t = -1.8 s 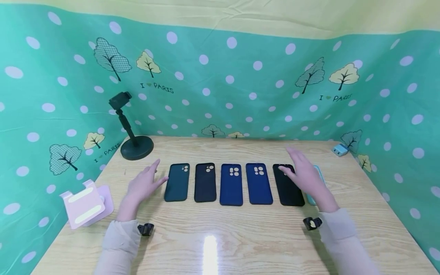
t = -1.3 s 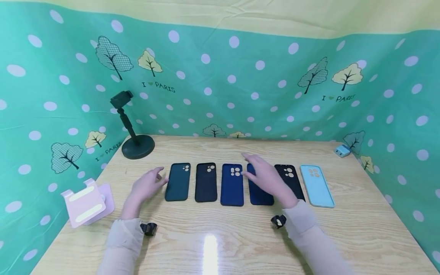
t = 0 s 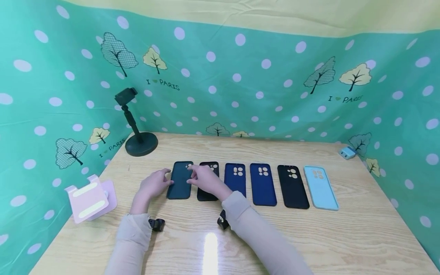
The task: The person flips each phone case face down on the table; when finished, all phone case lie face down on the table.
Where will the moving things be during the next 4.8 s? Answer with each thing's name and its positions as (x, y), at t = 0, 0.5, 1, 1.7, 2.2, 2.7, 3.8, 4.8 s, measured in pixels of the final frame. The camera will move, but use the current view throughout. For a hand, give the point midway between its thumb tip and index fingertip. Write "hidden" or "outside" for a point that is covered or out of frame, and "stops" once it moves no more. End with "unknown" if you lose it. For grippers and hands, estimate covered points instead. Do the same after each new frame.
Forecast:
dark green phone case: (180, 180) (180, 180) (177, 180) (173, 179) (171, 178) (170, 176) (174, 175) (179, 175)
left hand: (167, 178) (167, 179) (164, 180) (160, 175) (159, 174) (159, 171) (163, 169) (172, 176)
right hand: (183, 175) (184, 179) (183, 185) (179, 183) (178, 181) (174, 181) (170, 176) (175, 173)

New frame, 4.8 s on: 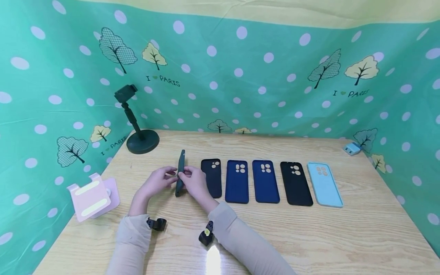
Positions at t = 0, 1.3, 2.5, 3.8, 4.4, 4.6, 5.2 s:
black phone case: (211, 179) (211, 179) (211, 179) (210, 179) (204, 179) (202, 178) (199, 178)
left hand: (174, 174) (172, 180) (189, 169) (197, 172) (193, 169) (193, 168) (192, 165)
right hand: (176, 171) (185, 186) (211, 166) (216, 172) (210, 175) (208, 175) (201, 178)

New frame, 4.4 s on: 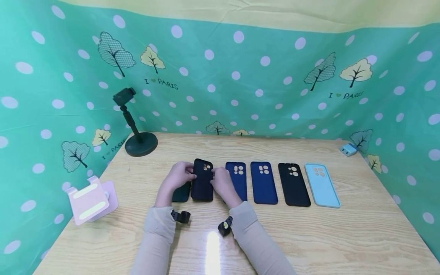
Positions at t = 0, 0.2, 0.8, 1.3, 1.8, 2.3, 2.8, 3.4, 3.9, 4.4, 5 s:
left hand: (191, 171) (191, 170) (191, 167) (190, 166) (189, 167) (194, 170) (196, 176) (196, 176) (196, 176) (197, 173) (217, 174)
right hand: (208, 176) (206, 177) (199, 179) (199, 177) (196, 172) (196, 171) (202, 172) (210, 175) (211, 180) (213, 177) (237, 170)

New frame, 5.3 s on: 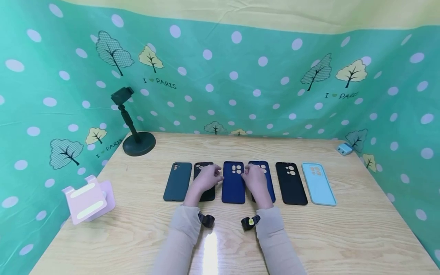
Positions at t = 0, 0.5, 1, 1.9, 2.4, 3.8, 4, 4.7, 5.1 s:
navy blue phone case: (233, 182) (233, 182) (233, 182) (230, 181) (227, 179) (222, 177) (221, 176) stops
left hand: (220, 174) (221, 176) (222, 179) (218, 173) (216, 172) (214, 167) stops
right hand: (241, 172) (241, 173) (241, 175) (237, 175) (235, 175) (226, 174) (225, 175) (221, 176) (220, 175)

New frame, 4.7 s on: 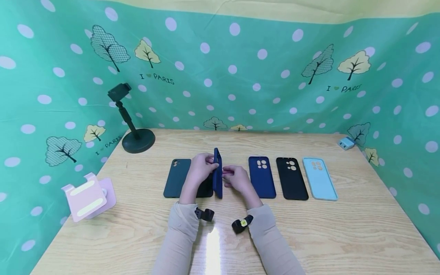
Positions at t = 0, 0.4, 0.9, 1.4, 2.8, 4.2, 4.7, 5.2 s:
navy blue phone case: (218, 173) (218, 173) (219, 173) (223, 173) (228, 176) stops
left hand: (214, 160) (213, 160) (214, 161) (218, 163) (219, 169) (223, 167) (242, 166) (250, 168)
right hand: (220, 172) (219, 172) (223, 166) (221, 164) (234, 171) (240, 167) (262, 162) (270, 166)

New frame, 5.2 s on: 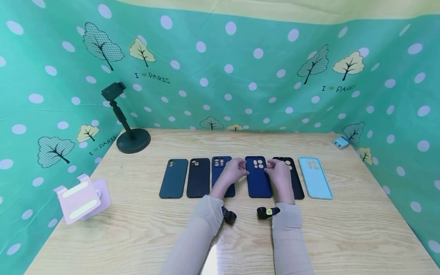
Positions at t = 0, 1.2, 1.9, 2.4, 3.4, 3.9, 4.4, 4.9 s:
navy blue phone case: (258, 176) (257, 177) (251, 175) (246, 173) (240, 173) stops
left hand: (246, 168) (245, 169) (241, 166) (236, 163) stops
right hand: (266, 166) (265, 169) (258, 170) (250, 170) (242, 170) (242, 170) (244, 165) (241, 162)

